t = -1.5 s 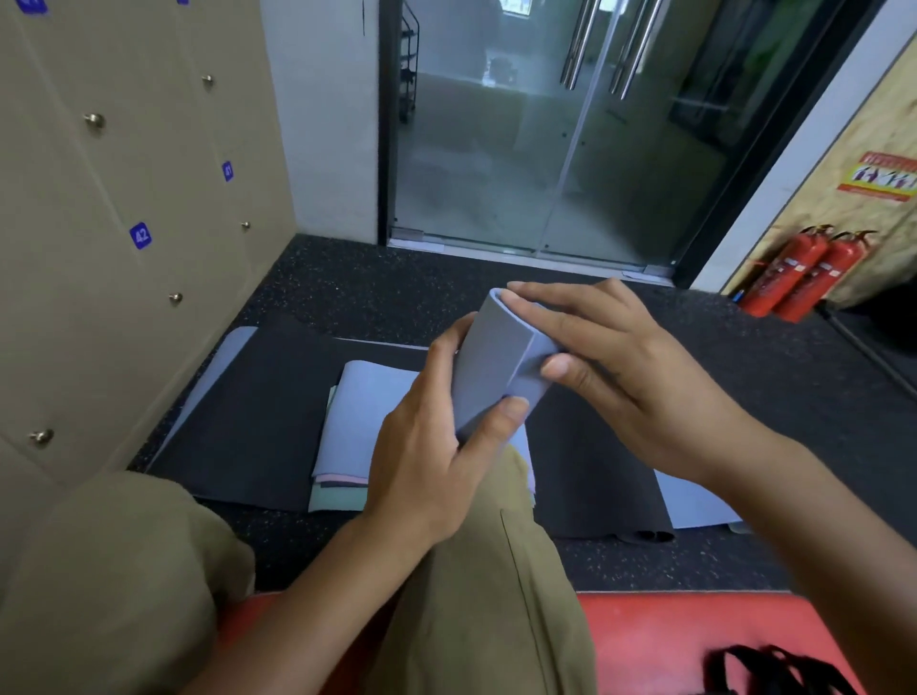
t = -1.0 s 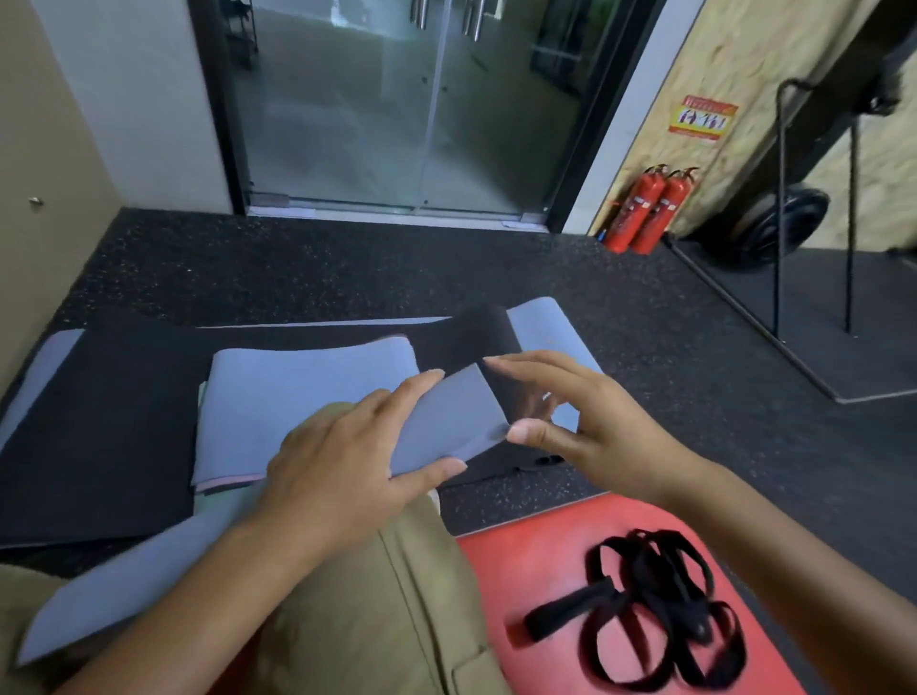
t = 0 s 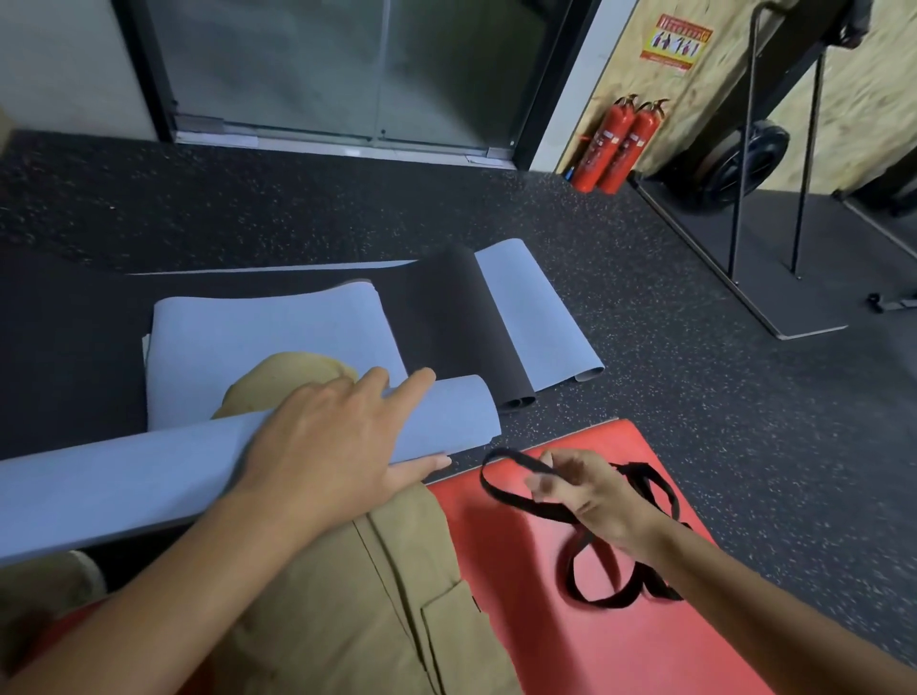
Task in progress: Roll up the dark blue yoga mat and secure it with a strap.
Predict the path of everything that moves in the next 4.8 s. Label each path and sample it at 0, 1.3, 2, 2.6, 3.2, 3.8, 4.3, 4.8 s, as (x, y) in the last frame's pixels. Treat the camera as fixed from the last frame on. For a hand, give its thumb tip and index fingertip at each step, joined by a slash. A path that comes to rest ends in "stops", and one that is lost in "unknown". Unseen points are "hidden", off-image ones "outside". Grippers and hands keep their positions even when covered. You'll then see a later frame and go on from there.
rolled blue yoga mat: (193, 467) (142, 487) (147, 480) (162, 476) (179, 473) (177, 486) (192, 473) outside
black loop strap: (524, 484) (477, 416) (482, 425) (445, 417) (432, 420) (372, 438) (344, 397) (196, 338)
left hand: (447, 452)/(417, 379) (437, 443)/(410, 357) (445, 452)/(419, 363) (445, 456)/(413, 365) (300, 500)/(308, 371) (324, 490)/(321, 385) (316, 476)/(278, 386) (186, 450)/(153, 319)
right hand: (522, 492)/(552, 499) (498, 399)/(464, 376) (480, 429)/(475, 378) (446, 434)/(436, 380) (442, 436)/(428, 387) (400, 465)/(381, 381) (408, 378)/(446, 266) (323, 320)/(347, 263)

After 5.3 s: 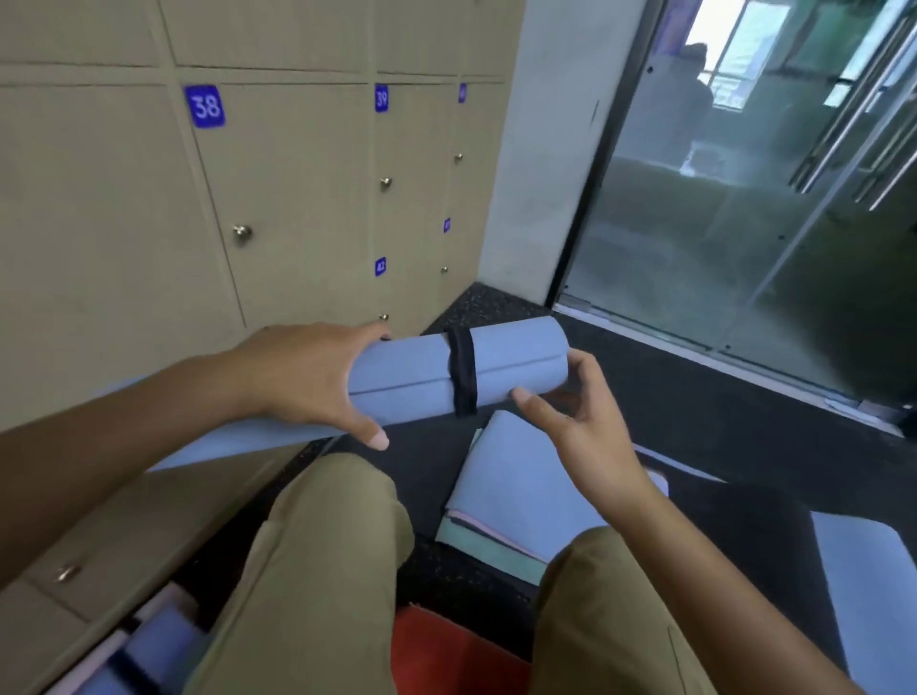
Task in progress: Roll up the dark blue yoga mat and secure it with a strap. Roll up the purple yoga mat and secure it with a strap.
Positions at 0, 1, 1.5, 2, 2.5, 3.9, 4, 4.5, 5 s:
rolled blue yoga mat: (337, 390) outside outside outside outside hidden hidden hidden hidden
black loop strap: (463, 371) (67, 610) (55, 620) (5, 643) (1, 644) hidden hidden hidden hidden
blue yoga mat with gray underside: (537, 494) (537, 494) (537, 494) (537, 494) (537, 494) (537, 494) (537, 494) (537, 494) (542, 476)
left hand: (392, 448)/(400, 351) outside/(7, 659) outside (46, 656)/(15, 644) (176, 468)/(160, 462) (442, 438)/(432, 429) (446, 438)/(437, 429) (455, 427)/(435, 430) (461, 422)/(439, 426)
right hand: (520, 389)/(540, 352) (182, 509)/(188, 489) (209, 517)/(210, 500) (205, 516)/(205, 497) (284, 413)/(281, 396) (471, 494)/(483, 477) (472, 497)/(483, 473) (464, 518)/(480, 473) (469, 507)/(470, 497)

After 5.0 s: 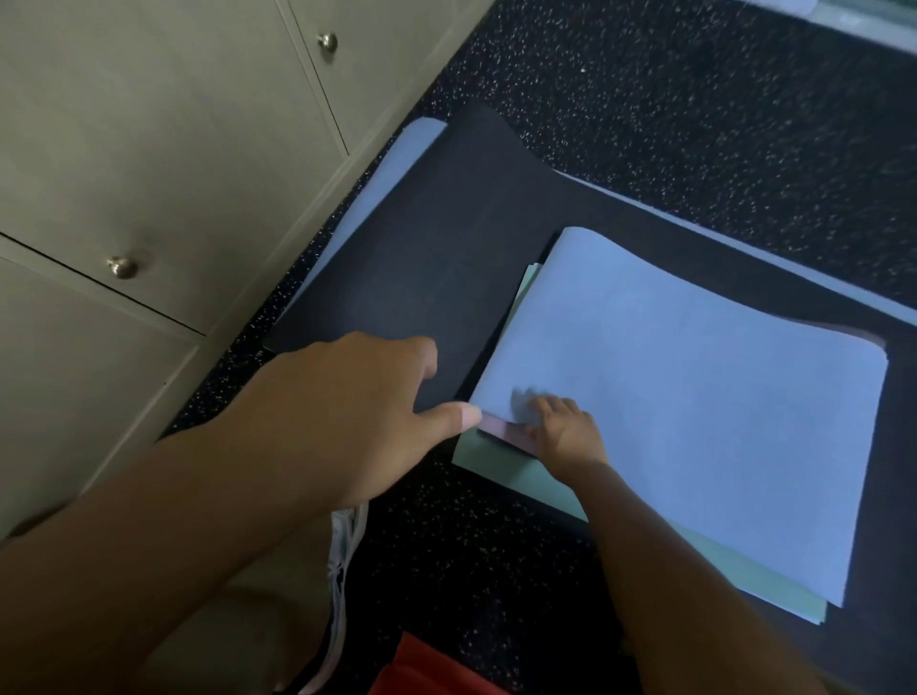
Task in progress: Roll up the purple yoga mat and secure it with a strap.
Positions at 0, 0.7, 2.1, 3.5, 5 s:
blue yoga mat with gray underside: (685, 408) (868, 465) hidden hidden hidden
left hand: (488, 407)/(443, 369) (700, 432)/(660, 318) (769, 81)/(644, 30) unknown
right hand: (532, 428)/(535, 404) (707, 405)/(694, 403) (844, 505)/(820, 499) unknown

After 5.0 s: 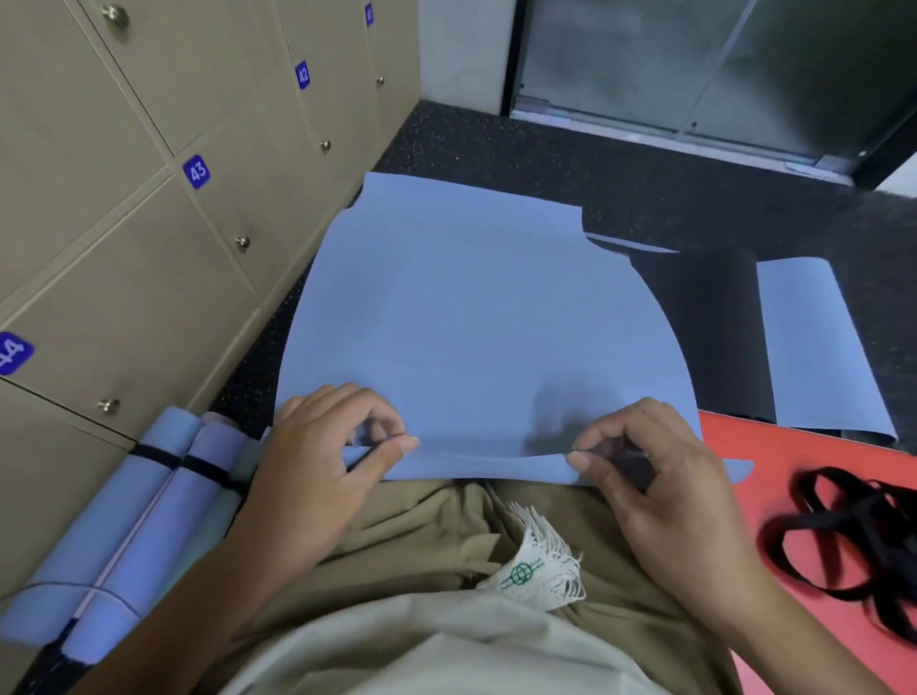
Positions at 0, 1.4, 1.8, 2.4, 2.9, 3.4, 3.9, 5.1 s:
blue yoga mat with gray underside: (480, 337) (478, 310) (480, 312) (475, 295) (479, 290) (470, 293) (472, 282) (475, 259)
left hand: (412, 436)/(394, 445) (452, 443)/(418, 424) (452, 432)/(407, 432) (454, 404)/(392, 384) (448, 390)/(408, 386) (445, 430)/(411, 399) (448, 372)/(416, 380) (452, 313)/(432, 337)
right hand: (574, 461)/(583, 460) (548, 450)/(585, 427) (549, 447)/(588, 445) (550, 416)/(612, 413) (552, 398)/(591, 412) (546, 432)/(592, 405) (559, 377)/(590, 374) (560, 326)/(592, 335)

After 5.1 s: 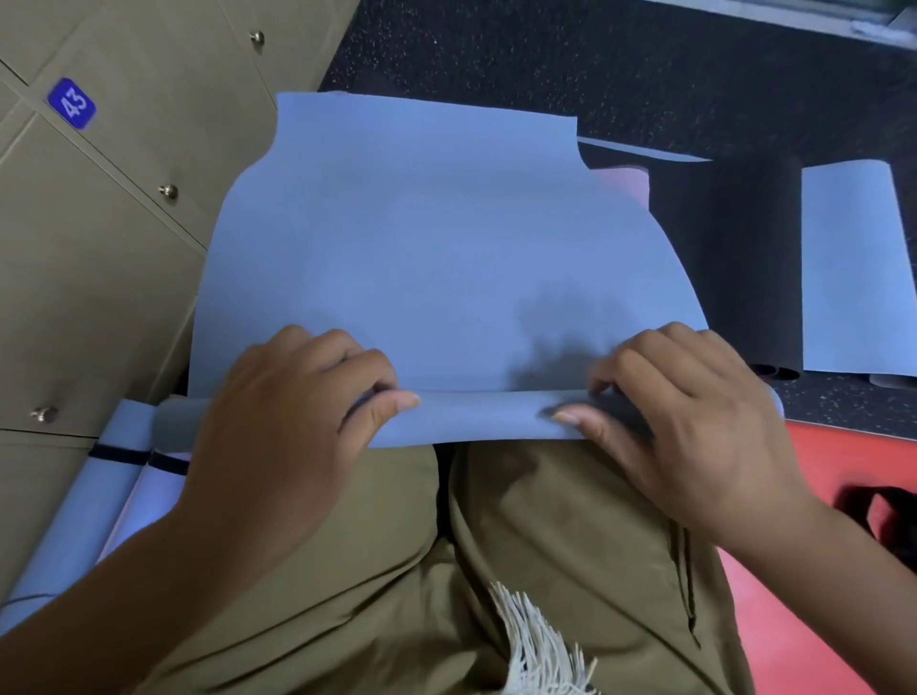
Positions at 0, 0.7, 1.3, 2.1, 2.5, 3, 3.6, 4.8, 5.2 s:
blue yoga mat with gray underside: (437, 287) (440, 268) (449, 259) (447, 244) (450, 236) (445, 219) (449, 195) (451, 188) (448, 174)
left hand: (404, 385)/(382, 407) (407, 372)/(389, 348) (408, 318)/(412, 309) (422, 328)/(406, 281) (418, 293)/(407, 266) (424, 236)/(408, 262) (441, 272)/(392, 228) (434, 215)/(415, 173) (424, 178)/(396, 171)
right hand: (565, 391)/(611, 390) (542, 331)/(573, 327) (549, 334)/(579, 333) (542, 262)/(566, 284) (560, 314)/(566, 272) (571, 249)/(558, 246) (552, 198)/(573, 207) (534, 183)/(555, 194) (530, 198)/(563, 182)

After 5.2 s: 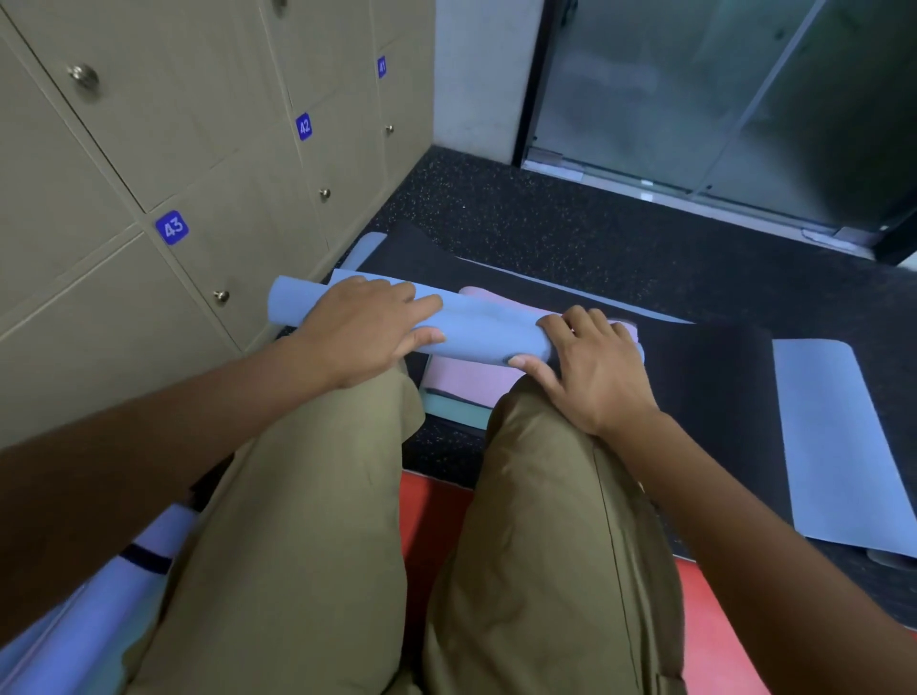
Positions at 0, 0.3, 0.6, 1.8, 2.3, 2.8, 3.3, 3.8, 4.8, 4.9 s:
blue yoga mat with gray underside: (456, 324) (454, 321) (441, 359) (415, 602) (415, 565) (418, 528) (424, 505) (425, 474) (432, 421) (431, 418)
left hand: (436, 326)/(414, 316) (439, 351)/(410, 294) (420, 424)/(392, 351) outside/(388, 645) (415, 665)/(398, 599) (414, 569)/(413, 537) (406, 557)/(402, 505) (411, 489)/(409, 452) (460, 445)/(424, 388) (457, 429)/(425, 382)
right hand: (520, 350)/(550, 338) (514, 354)/(553, 326) (527, 421)/(578, 367) outside/(534, 632) (513, 623)/(538, 583) (515, 560)/(523, 549) (510, 515)/(514, 493) (493, 523)/(504, 464) (520, 467)/(536, 409) (519, 448)/(534, 395)

